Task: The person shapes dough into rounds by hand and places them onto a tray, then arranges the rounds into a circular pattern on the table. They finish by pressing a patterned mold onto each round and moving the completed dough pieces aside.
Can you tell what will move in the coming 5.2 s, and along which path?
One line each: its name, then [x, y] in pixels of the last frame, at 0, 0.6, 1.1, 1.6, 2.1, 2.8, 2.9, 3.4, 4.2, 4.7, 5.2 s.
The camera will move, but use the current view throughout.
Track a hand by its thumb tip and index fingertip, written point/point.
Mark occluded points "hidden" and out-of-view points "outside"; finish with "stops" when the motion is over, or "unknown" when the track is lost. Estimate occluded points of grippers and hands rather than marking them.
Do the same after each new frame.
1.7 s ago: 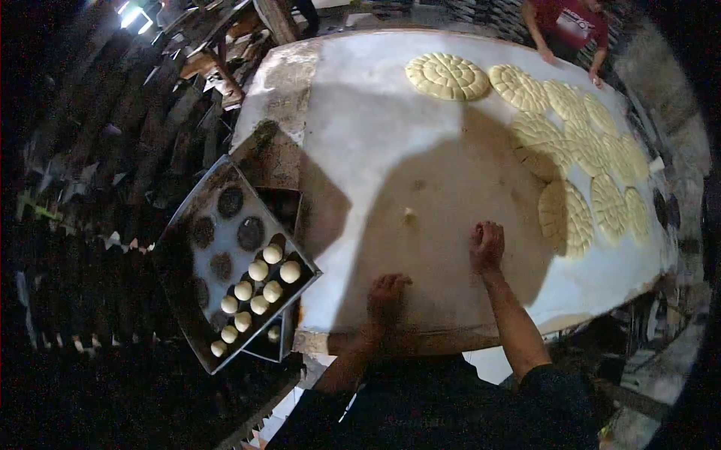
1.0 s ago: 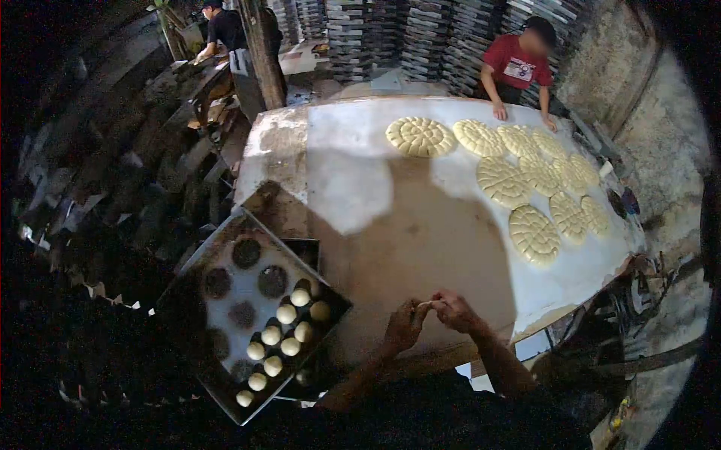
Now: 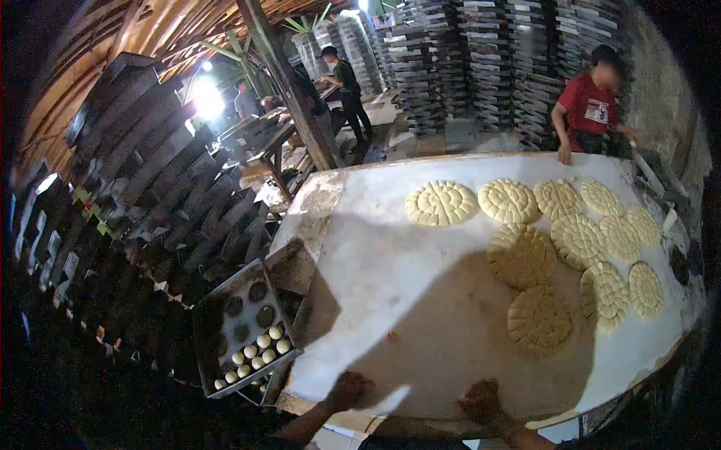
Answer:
small dough ball: hidden hidden [451, 381] [227, 364] stops
small dough ball: hidden hidden hidden hidden hidden [412, 226] [411, 228] [376, 329] hidden hidden hidden
small dough ball: hidden hidden hidden hidden hidden [417, 229] [416, 230] [388, 332] hidden hidden hidden
left hand: [365, 390]/[369, 377] [342, 351]/[347, 345] [314, 400]/[319, 389] [212, 371]/[207, 359] [412, 300]/[406, 285] [420, 216]/[406, 218] [419, 221]/[404, 220] [372, 324]/[376, 320] [364, 379]/[357, 367] [367, 375]/[365, 372] [343, 354]/[350, 351]
right hand: [461, 403]/[470, 394] [454, 352]/[463, 346] [435, 374]/[439, 369] [223, 369]/[220, 361] [449, 358]/[454, 357] [482, 351]/[486, 353] [481, 351]/[485, 352] [438, 369]/[446, 368] [473, 395]/[482, 394] [462, 379]/[471, 373] [468, 348]/[475, 346]

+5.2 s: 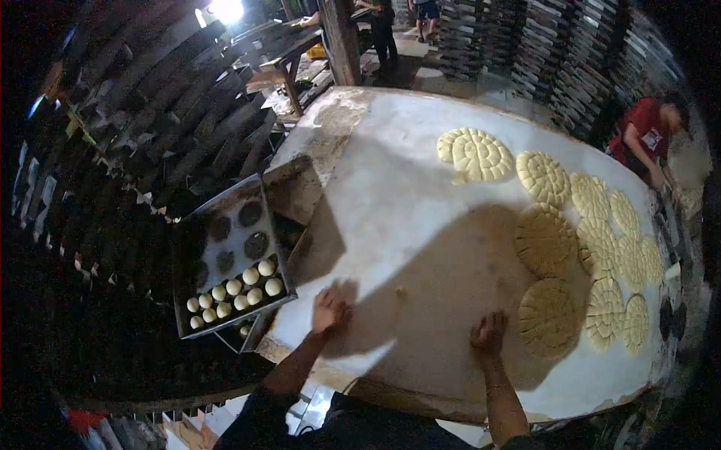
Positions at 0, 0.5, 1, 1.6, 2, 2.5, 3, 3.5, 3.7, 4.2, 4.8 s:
small dough ball: hidden [329, 336] [247, 254] stops
small dough ball: hidden [471, 351] [262, 246] stops
small dough ball: hidden hidden hidden hidden [442, 173] [418, 238] [382, 321] hidden hidden hidden hidden
small dough ball: hidden hidden hidden hidden [463, 178] [447, 251] [411, 357] hidden hidden hidden hidden
left hand: [342, 307]/[350, 303] [315, 336]/[320, 323] [240, 257]/[242, 240] [465, 189]/[461, 189] [475, 165]/[473, 172] [459, 233]/[461, 237] [374, 336]/[376, 328] [390, 330]/[380, 315] [385, 358]/[384, 345] [375, 343]/[375, 338] [333, 358]/[338, 348]
right hand: [477, 325]/[484, 324] [455, 336]/[459, 337] [246, 251]/[244, 240] [490, 347]/[492, 350] [506, 341]/[507, 344] [501, 335]/[505, 336] [406, 359]/[417, 351] [452, 354]/[464, 344] [425, 374]/[434, 364] [446, 357]/[454, 350] [464, 347]/[468, 346]

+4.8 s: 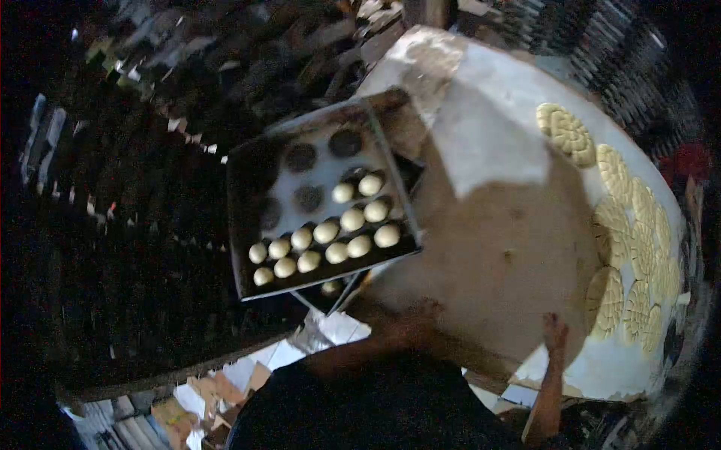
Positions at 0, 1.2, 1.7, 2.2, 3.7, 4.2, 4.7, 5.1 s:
small dough ball: hidden hidden [530, 113] [505, 158] hidden hidden hidden [247, 226]
small dough ball: hidden hidden [522, 109] [499, 150] hidden hidden hidden [276, 223]
left hand: [439, 321]/[443, 310] [540, 164]/[531, 154] [541, 114]/[528, 109] [515, 156]/[499, 153] [458, 294]/[458, 284] [439, 264]/[438, 256] [382, 294]/[387, 282] [245, 235]/[247, 228]
right hand: [547, 317]/[546, 317] [541, 322]/[545, 320] [568, 315]/[567, 317] [563, 305]/[565, 309] [537, 318]/[545, 308] [551, 288]/[559, 284] [546, 288]/[541, 292] [259, 232]/[252, 215]

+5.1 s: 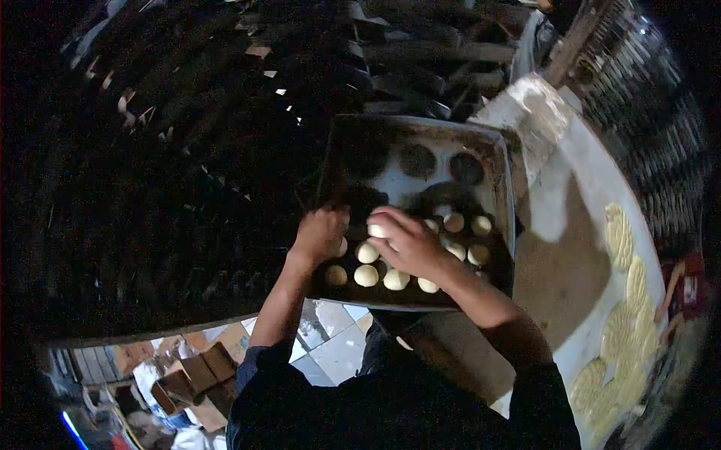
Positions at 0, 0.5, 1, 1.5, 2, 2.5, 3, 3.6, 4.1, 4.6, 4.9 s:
small dough ball: hidden hidden hidden [605, 226] [561, 273] [500, 361] hidden hidden hidden hidden hidden
small dough ball: hidden hidden hidden [603, 229] [562, 270] [507, 371] [509, 388] hidden hidden hidden hidden
left hand: [337, 228]/[339, 219] [571, 269]/[591, 249] [609, 233]/[603, 226] [610, 227]/[609, 224] [571, 281]/[562, 276] [507, 360]/[510, 351] [479, 352]/[481, 348] [547, 330]/[542, 326] [527, 350]/[527, 344] [519, 338]/[517, 331] [494, 322]/[493, 316]
right hand: [382, 246]/[382, 223] [559, 322]/[561, 321] [562, 391]/[560, 392] [557, 387]/[557, 387] [569, 385]/[562, 386] [510, 372]/[518, 368] [540, 410]/[540, 407] [549, 391]/[552, 384] [535, 382]/[543, 377] [544, 373]/[550, 369] [565, 373]/[566, 373]

